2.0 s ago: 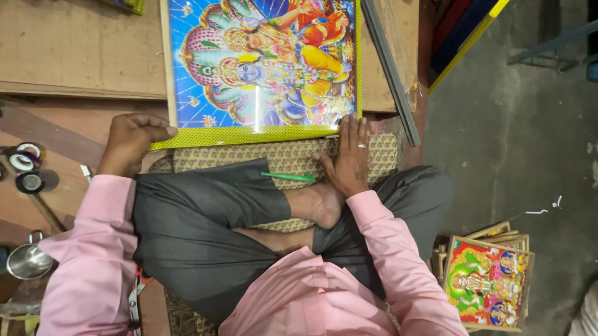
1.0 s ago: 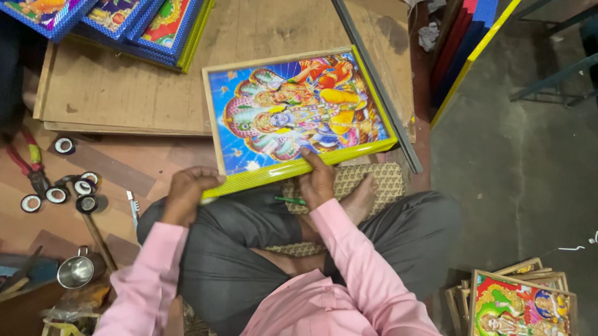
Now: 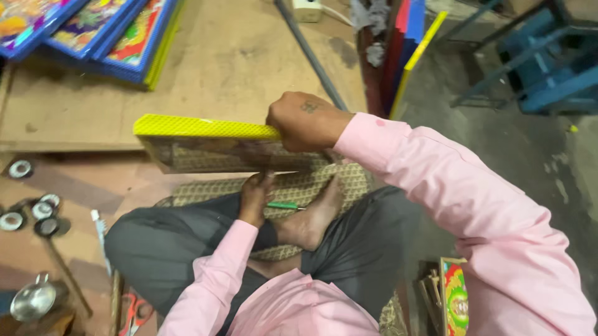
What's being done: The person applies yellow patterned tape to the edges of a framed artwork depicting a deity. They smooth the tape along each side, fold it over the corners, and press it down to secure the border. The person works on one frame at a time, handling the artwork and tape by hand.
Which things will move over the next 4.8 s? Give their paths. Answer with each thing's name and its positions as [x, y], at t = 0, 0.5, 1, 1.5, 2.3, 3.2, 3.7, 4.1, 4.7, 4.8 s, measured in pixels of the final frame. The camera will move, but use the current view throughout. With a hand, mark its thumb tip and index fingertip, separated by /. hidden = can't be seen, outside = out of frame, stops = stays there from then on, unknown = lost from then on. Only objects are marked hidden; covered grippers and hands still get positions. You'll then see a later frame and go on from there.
framed deity picture with blue background: [238, 149] [258, 148] [260, 155] [265, 154] [263, 155] [274, 150] [260, 152] [270, 146] stops
roll of yellow dotted tape: hidden [374, 112] [367, 136] [366, 134] [367, 135] [367, 133] stops
left hand: [273, 173]/[273, 172] [250, 147]/[239, 112] [249, 139]/[244, 142] [250, 135]/[243, 140] [285, 136]/[275, 134] [282, 132]/[271, 138] [283, 130]/[276, 135] [218, 117]/[203, 100] [170, 140]/[170, 143] [170, 142]/[170, 146]
right hand: [289, 136]/[279, 136] [278, 134]/[272, 131] [275, 144]/[270, 140] [299, 134]/[303, 134] [294, 132]/[301, 132] [330, 148]/[322, 132] [293, 160]/[287, 142] [288, 151]/[283, 136] [291, 154]/[286, 139] [289, 154]/[286, 140]

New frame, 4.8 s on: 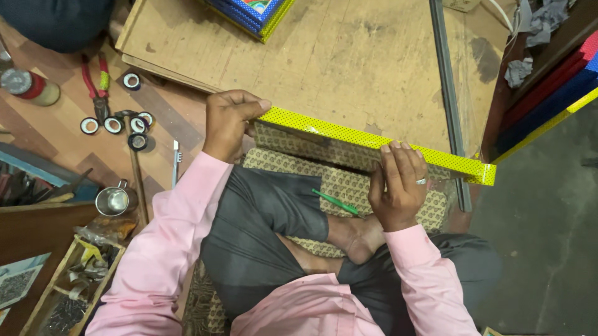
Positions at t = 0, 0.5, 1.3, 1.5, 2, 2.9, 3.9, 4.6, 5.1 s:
framed deity picture with blue background: [360, 149] [354, 150] [359, 153] [365, 152] [363, 152] [335, 146] [347, 149] [357, 140] [360, 91]
roll of yellow dotted tape: [486, 175] [484, 175] [484, 176] [485, 172] [485, 175] [456, 169] [465, 169] [519, 176] [417, 202]
left hand: [264, 104]/[263, 109] [269, 103]/[266, 109] [264, 107]/[263, 112] [265, 105]/[263, 110] [264, 98]/[273, 96] [451, 170]/[455, 162] [303, 138]/[303, 121] [241, 110]/[226, 92] [299, 141]/[298, 137]
right hand: [379, 163]/[384, 148] [308, 121]/[323, 117] [310, 148]/[305, 133] [320, 139]/[315, 127] [316, 139]/[318, 127] [466, 162]/[457, 152] [463, 164]/[475, 153] [410, 150]/[427, 132] [433, 128]/[423, 130]

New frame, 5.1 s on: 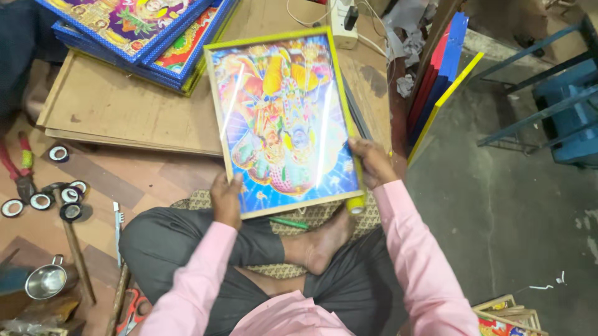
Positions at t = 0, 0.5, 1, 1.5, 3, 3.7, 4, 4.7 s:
framed deity picture with blue background: [283, 121] [276, 117] [274, 123] [275, 127] [281, 132] [280, 136] [280, 132] [281, 115]
roll of yellow dotted tape: [355, 203] [321, 197] [318, 195] [254, 198] [209, 184] [208, 184] hidden hidden
left hand: [240, 175]/[239, 172] [225, 145]/[218, 139] [315, 219]/[317, 201] [270, 209]/[260, 201] [222, 181]/[218, 180] [222, 183]/[216, 182] [229, 185]/[223, 188] [234, 185]/[235, 186]
right hand: [349, 139]/[343, 143] [328, 168]/[319, 167] [326, 170]/[318, 171] [324, 170]/[320, 172] [336, 185]/[338, 183] [336, 183]/[338, 176] [340, 172]/[350, 171] [262, 173]/[262, 169]

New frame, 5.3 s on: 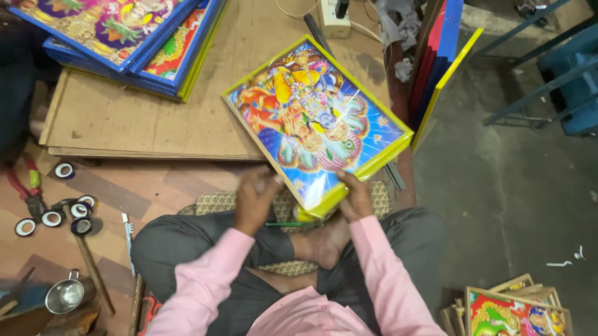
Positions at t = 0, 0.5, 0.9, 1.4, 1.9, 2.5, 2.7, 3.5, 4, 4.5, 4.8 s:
framed deity picture with blue background: [316, 123] [305, 125] [286, 151] [303, 134] [306, 134] [300, 131] [297, 134] [301, 137] [299, 135] [310, 138] [302, 135]
roll of yellow dotted tape: [304, 215] [457, 174] [443, 160] [426, 142] [409, 123] [395, 137] [396, 137] [404, 130] [402, 124] stops
left hand: [277, 182]/[267, 175] [262, 162]/[249, 154] [277, 166]/[275, 162] [314, 120]/[314, 109] [315, 109]/[306, 110] [324, 115]/[312, 110] [323, 114]/[310, 111] [257, 78]/[238, 82] [240, 101]/[237, 107] [234, 111]/[232, 121] [227, 117]/[225, 123]
right hand: [338, 172]/[342, 156] [404, 153]/[396, 134] [324, 151]/[313, 137] [324, 133]/[323, 117] [335, 110]/[340, 109] [366, 115]/[371, 120] [372, 110]/[376, 118] [340, 128]/[333, 116] [345, 124]/[339, 114] [260, 138]/[249, 118] [281, 131]/[274, 119]

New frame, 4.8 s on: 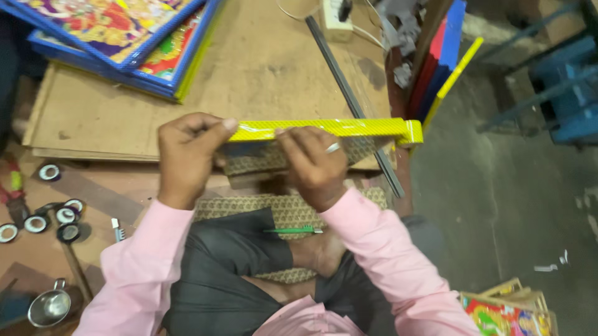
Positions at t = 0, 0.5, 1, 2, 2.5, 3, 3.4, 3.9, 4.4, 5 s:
framed deity picture with blue background: [308, 145] [297, 142] [276, 171] [311, 158] [310, 170] [311, 174] [314, 176] [316, 181] [314, 191] [315, 174]
roll of yellow dotted tape: [411, 133] [401, 125] [374, 161] [415, 148] [415, 160] [417, 165] [417, 169] [415, 176] [417, 188] [417, 169]
thin clear glass strip: hidden hidden [369, 116] [449, 95] [334, 160] [345, 182] [332, 184] [330, 189] [327, 195] hidden
left hand: [230, 124]/[227, 130] [207, 115]/[207, 117] [166, 161]/[167, 170] [217, 148]/[220, 150] [230, 157]/[233, 162] [231, 163]/[233, 167] [234, 167]/[236, 171] [236, 174]/[240, 177] [239, 187]/[240, 188] [220, 171]/[222, 170]
right hand: [287, 141]/[281, 128] [433, 122]/[434, 119] [386, 150]/[388, 145] [457, 174]/[455, 153] [364, 209]/[358, 181] [344, 190]/[337, 161] [334, 212]/[328, 200] [333, 218]/[324, 209] [329, 202]/[326, 182] [394, 149]/[397, 146]

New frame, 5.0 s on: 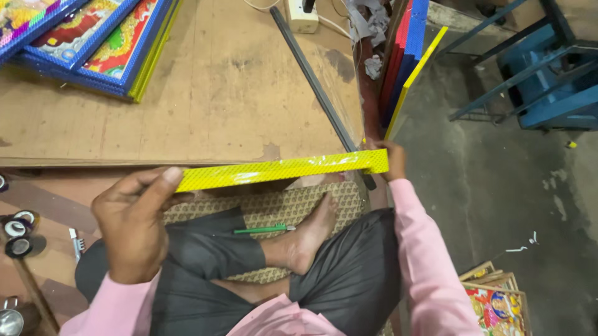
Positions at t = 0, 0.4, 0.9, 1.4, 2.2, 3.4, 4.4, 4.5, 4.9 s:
framed deity picture with blue background: [276, 172] [272, 164] [260, 159] [268, 165] [244, 160] [270, 154] [262, 146] [261, 149] [271, 148]
roll of yellow dotted tape: [377, 161] [378, 151] [374, 143] [373, 150] [369, 143] hidden [369, 127] stops
left hand: [171, 174]/[174, 172] [168, 164]/[173, 162] [188, 152]/[191, 149] [191, 146]/[192, 155] [189, 151]/[173, 129] [281, 142]/[288, 120] [346, 132]/[348, 127] [332, 135]/[333, 131] [266, 143]/[265, 107]
right hand: [366, 142]/[369, 138] [367, 111]/[369, 111] [245, 152]/[253, 144] [255, 141]/[262, 141] [256, 151]/[237, 140] [348, 140]/[351, 111] [364, 125]/[367, 105] [365, 124]/[369, 105] [360, 118]/[368, 100]

